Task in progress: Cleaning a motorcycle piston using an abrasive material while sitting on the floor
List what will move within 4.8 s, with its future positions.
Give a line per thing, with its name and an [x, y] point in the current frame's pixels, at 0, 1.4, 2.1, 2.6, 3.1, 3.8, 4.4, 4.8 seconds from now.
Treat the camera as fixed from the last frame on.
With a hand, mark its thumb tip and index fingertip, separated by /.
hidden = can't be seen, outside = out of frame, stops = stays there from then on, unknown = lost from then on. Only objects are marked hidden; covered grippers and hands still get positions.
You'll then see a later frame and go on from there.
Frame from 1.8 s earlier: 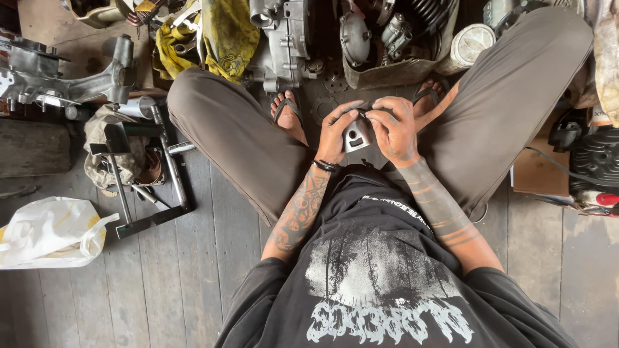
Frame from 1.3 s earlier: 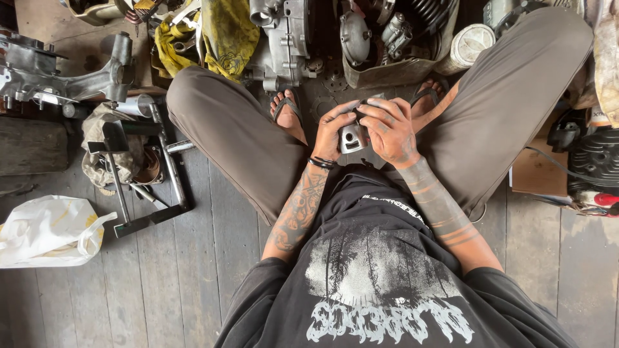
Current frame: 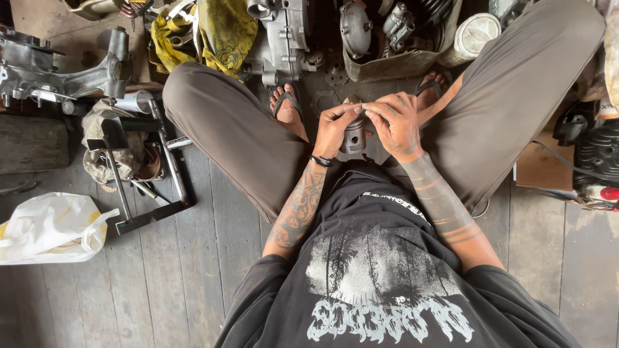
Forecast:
left hand: [359, 109]/[362, 106] [361, 109]/[365, 108] [349, 106]/[354, 104] [344, 103]/[348, 101] [352, 108]/[355, 102] [355, 114]/[359, 109] [359, 114]/[362, 120] [364, 119]/[367, 122]
right hand: [366, 108]/[362, 106] [368, 107]/[369, 102] [367, 110]/[377, 107] [374, 106]/[378, 103] [382, 99]/[393, 95] [366, 118]/[370, 122] [367, 115]/[371, 123] [371, 109]/[374, 123]

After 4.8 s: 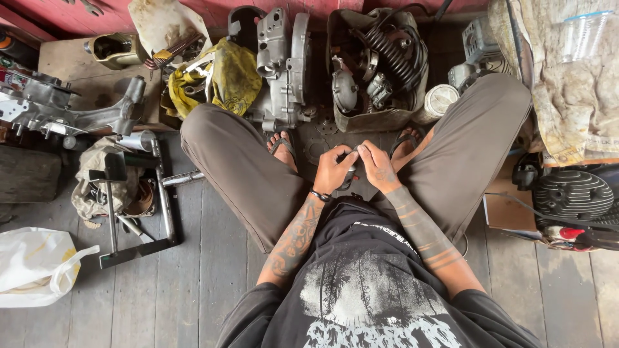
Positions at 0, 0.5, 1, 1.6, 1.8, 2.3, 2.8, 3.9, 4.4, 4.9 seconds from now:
silver metal piston: [346, 177] [339, 158] [350, 152] [355, 156] [355, 157] [354, 157] [351, 157] stops
dark gray sandpaper piece: [354, 151] [360, 156] [369, 146] [372, 144] [371, 144] [366, 146] [363, 150] [366, 150] [361, 155] [356, 161]
left hand: [353, 154]/[355, 157] [326, 135]/[335, 135] [339, 142]/[343, 139] [349, 147]/[355, 141] [348, 148]/[355, 142] [347, 147]/[353, 143] [346, 147]/[352, 143] [333, 145]/[346, 136] [335, 141]/[350, 138] [332, 137]/[353, 141]
right hand: [359, 147]/[362, 159] [364, 145]/[365, 160] [377, 133]/[372, 146] [378, 135]/[377, 140] [377, 135]/[376, 139] [372, 136]/[370, 134] [354, 147]/[365, 147] [372, 138]/[374, 152] [365, 143]/[374, 149] [358, 153]/[367, 155]

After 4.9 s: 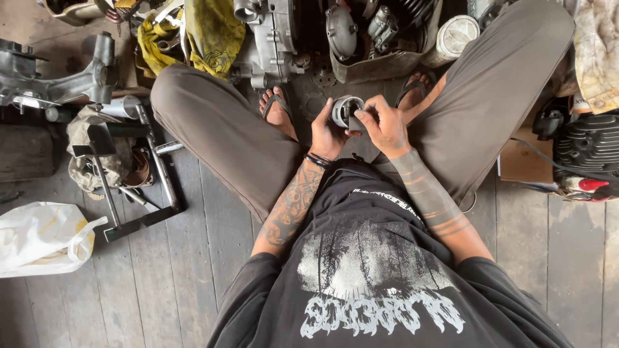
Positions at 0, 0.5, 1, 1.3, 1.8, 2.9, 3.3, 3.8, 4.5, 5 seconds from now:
silver metal piston: [346, 112] [346, 107] [342, 106] [338, 105] [331, 101] stops
dark gray sandpaper piece: [355, 122] [364, 109] [354, 107] [355, 106] [339, 119] [342, 110] [346, 103] [339, 108] [345, 105] [350, 101]
left hand: [326, 95]/[350, 98] [325, 96]/[347, 102] [319, 94]/[342, 101] [316, 92]/[336, 97] [308, 95]/[325, 97] [313, 95]/[321, 93] [315, 98]/[321, 95] [313, 96]/[321, 94] [314, 98]/[324, 99] [316, 105]/[317, 95]
right hand: [357, 112]/[366, 113] [377, 96]/[379, 93] [366, 107]/[357, 112] [351, 113]/[357, 106] [343, 128]/[335, 109] [350, 122]/[341, 101] [354, 113]/[347, 93] [349, 122]/[339, 103] [352, 115]/[342, 96] [353, 111]/[345, 92]

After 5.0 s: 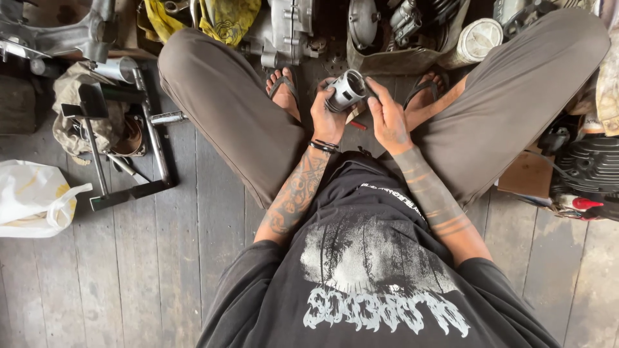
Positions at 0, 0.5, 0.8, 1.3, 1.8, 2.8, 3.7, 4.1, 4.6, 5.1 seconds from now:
silver metal piston: [345, 92] [346, 92] [348, 92] [347, 92] [349, 95] [345, 96] [357, 108] [357, 103] [350, 94] [346, 99]
dark gray sandpaper piece: [369, 90] [371, 91] [371, 91] [368, 92] [353, 106] [359, 100] [371, 99] [366, 104] [362, 102] [368, 98]
left hand: [331, 89]/[333, 79] [335, 93]/[333, 76] [334, 89]/[336, 76] [327, 80]/[341, 77] [329, 71]/[342, 92] [330, 75]/[345, 98] [348, 84]/[361, 96] [346, 80]/[350, 95] [331, 73]/[344, 93] [330, 75]/[342, 99]
right hand: [371, 100]/[366, 80] [372, 101]/[367, 82] [370, 103]/[365, 81] [371, 101]/[366, 79] [360, 118]/[352, 100] [365, 109]/[357, 88] [375, 108]/[369, 87] [367, 113]/[360, 90] [367, 113]/[359, 91] [382, 92]/[375, 71]

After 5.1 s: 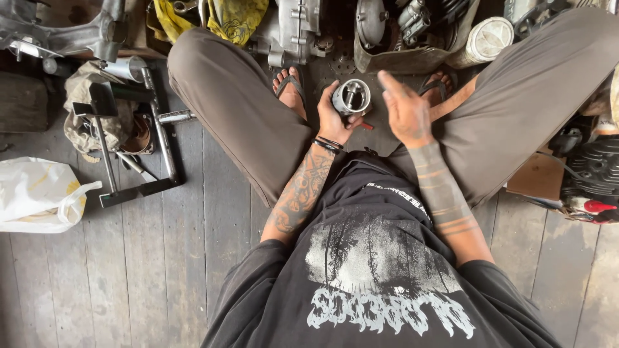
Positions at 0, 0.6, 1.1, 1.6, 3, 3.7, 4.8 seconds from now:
silver metal piston: [351, 99] [355, 98] [359, 102] [366, 111] [366, 117] [362, 98] [356, 102]
dark gray sandpaper piece: [373, 98] [381, 93] [389, 99] [384, 104] [381, 112] [406, 101] [376, 114]
left hand: [335, 75]/[346, 99] [337, 76]/[347, 99] [345, 81]/[360, 89] [361, 86]/[368, 97] [368, 89]/[368, 102] [348, 82]/[357, 91] [337, 93]/[352, 87]
right hand: [388, 92]/[381, 71] [388, 98]/[377, 79] [392, 95]/[386, 100] [388, 99]/[388, 97] [378, 106]/[380, 105] [414, 89]/[403, 95] [378, 106]/[380, 95]

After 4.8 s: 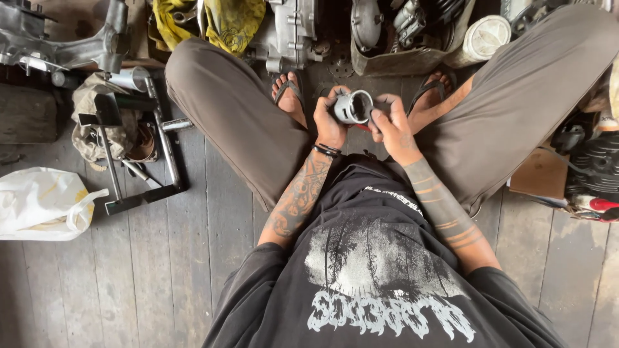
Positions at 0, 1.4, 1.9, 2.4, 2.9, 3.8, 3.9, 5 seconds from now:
silver metal piston: [353, 107] [352, 110] [359, 116] [356, 116] [340, 105] [345, 113] [346, 110] [350, 118]
dark gray sandpaper piece: [373, 119] [367, 119] [374, 112] [369, 114] [373, 113] [364, 113] [386, 103] [366, 121]
left hand: [334, 99]/[349, 93] [334, 100]/[348, 96] [345, 104]/[358, 100] [343, 105]/[355, 99] [321, 106]/[328, 92] [326, 103]/[342, 95] [325, 104]/[340, 95] [331, 106]/[350, 101]
right hand: [375, 111]/[376, 100] [370, 119]/[376, 101] [377, 109]/[385, 92] [373, 114]/[382, 98] [378, 111]/[380, 103] [370, 114]/[374, 104] [385, 105]/[394, 96] [368, 123]/[376, 111]

